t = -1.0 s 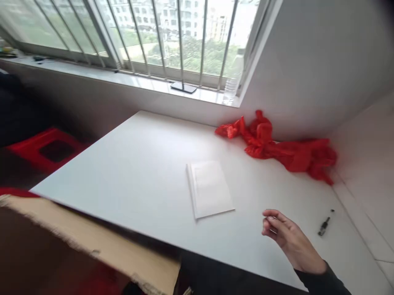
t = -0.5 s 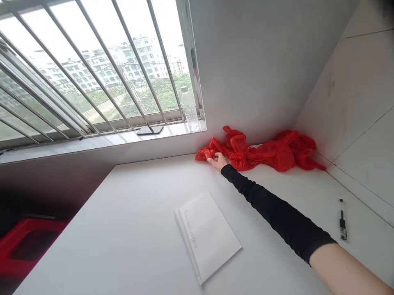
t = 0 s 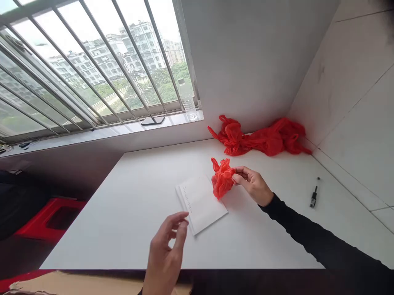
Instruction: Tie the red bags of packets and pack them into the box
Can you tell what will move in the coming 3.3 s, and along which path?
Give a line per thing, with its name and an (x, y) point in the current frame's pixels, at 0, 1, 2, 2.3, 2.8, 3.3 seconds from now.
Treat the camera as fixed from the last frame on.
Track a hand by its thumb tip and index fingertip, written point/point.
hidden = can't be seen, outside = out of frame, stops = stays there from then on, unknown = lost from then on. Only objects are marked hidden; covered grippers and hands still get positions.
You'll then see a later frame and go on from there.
red plastic bag of packets: (222, 179) (269, 250) (281, 255) (261, 257) (265, 258) (266, 262)
left hand: (174, 233)/(175, 225) (243, 237)/(248, 228) (239, 252)/(236, 254) (226, 240)/(228, 238) (237, 247)/(231, 235) (232, 238)/(238, 242)
right hand: (232, 171)/(229, 169) (268, 241)/(259, 221) unknown

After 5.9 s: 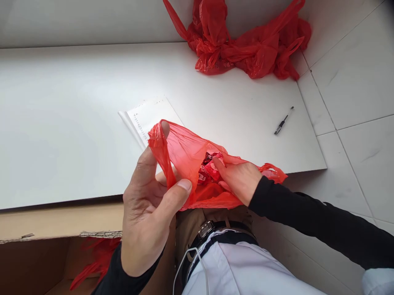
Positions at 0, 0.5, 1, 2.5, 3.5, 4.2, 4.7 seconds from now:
left hand: (194, 182)/(161, 128) (192, 180)/(163, 129) (194, 181)/(164, 130) (193, 179)/(166, 127) (192, 182)/(169, 130) (192, 180)/(165, 127) (197, 183)/(167, 127)
right hand: (230, 176)/(216, 158) (242, 191)/(237, 187) (231, 177)/(233, 175) (231, 168)/(239, 175) (232, 166)/(248, 174) (233, 181)/(219, 176) (244, 182)/(223, 181)

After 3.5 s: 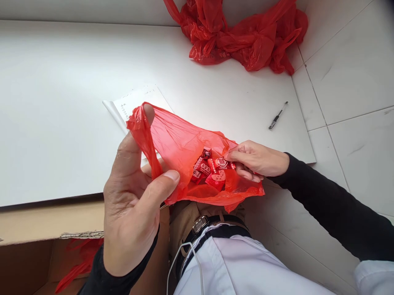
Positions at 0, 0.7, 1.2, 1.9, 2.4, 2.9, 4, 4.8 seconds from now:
red plastic bag of packets: (200, 164) (200, 165) (199, 164) (190, 165) (191, 164) (188, 162) (197, 165) (193, 164)
left hand: (181, 175)/(154, 116) (181, 173)/(150, 113) (186, 176)/(152, 112) (180, 177)/(150, 116) (179, 175)/(148, 112) (174, 173)/(141, 118) (175, 177)/(141, 121) (174, 177)/(141, 118)
right hand: (226, 160)/(242, 168) (226, 175)/(213, 170) (237, 176)/(216, 176) (204, 162)/(211, 164) (208, 156)/(213, 158) (199, 172)/(198, 168) (232, 164)/(214, 162) (219, 164)/(203, 156)

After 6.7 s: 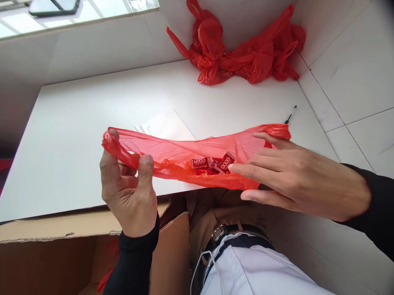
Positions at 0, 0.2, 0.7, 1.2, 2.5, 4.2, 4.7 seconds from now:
red plastic bag of packets: (200, 162) (191, 163) (164, 176) (182, 190) (190, 190) outside hidden
left hand: (157, 160)/(113, 134) (134, 161)/(70, 131) (73, 144)/(26, 106) (208, 162)/(199, 142) (167, 166)/(174, 138) (90, 294)/outside unknown
right hand: (246, 185)/(230, 174) (276, 166)/(239, 169) (244, 127)/(239, 129) (160, 148)/(131, 141) (170, 154)/(166, 160) unknown

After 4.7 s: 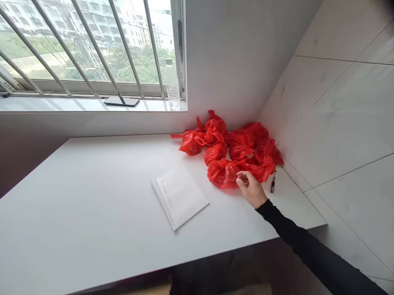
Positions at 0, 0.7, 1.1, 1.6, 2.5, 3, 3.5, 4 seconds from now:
red plastic bag of packets: (223, 174) (230, 208) (216, 216) (216, 216) (221, 222) (228, 227) (231, 222) (233, 219)
right hand: (234, 180)/(235, 176) (245, 195)/(238, 191) (241, 205)/(238, 192) (244, 198)/(246, 193) (276, 211)/(277, 220) unknown

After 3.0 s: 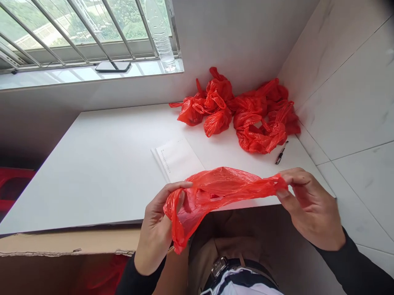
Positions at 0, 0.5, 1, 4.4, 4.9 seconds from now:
red plastic bag of packets: (254, 140) (254, 140) (254, 140) (239, 141) (220, 178)
left hand: (186, 194)/(191, 186) (187, 206)/(192, 199) (232, 175)/(222, 165) unknown

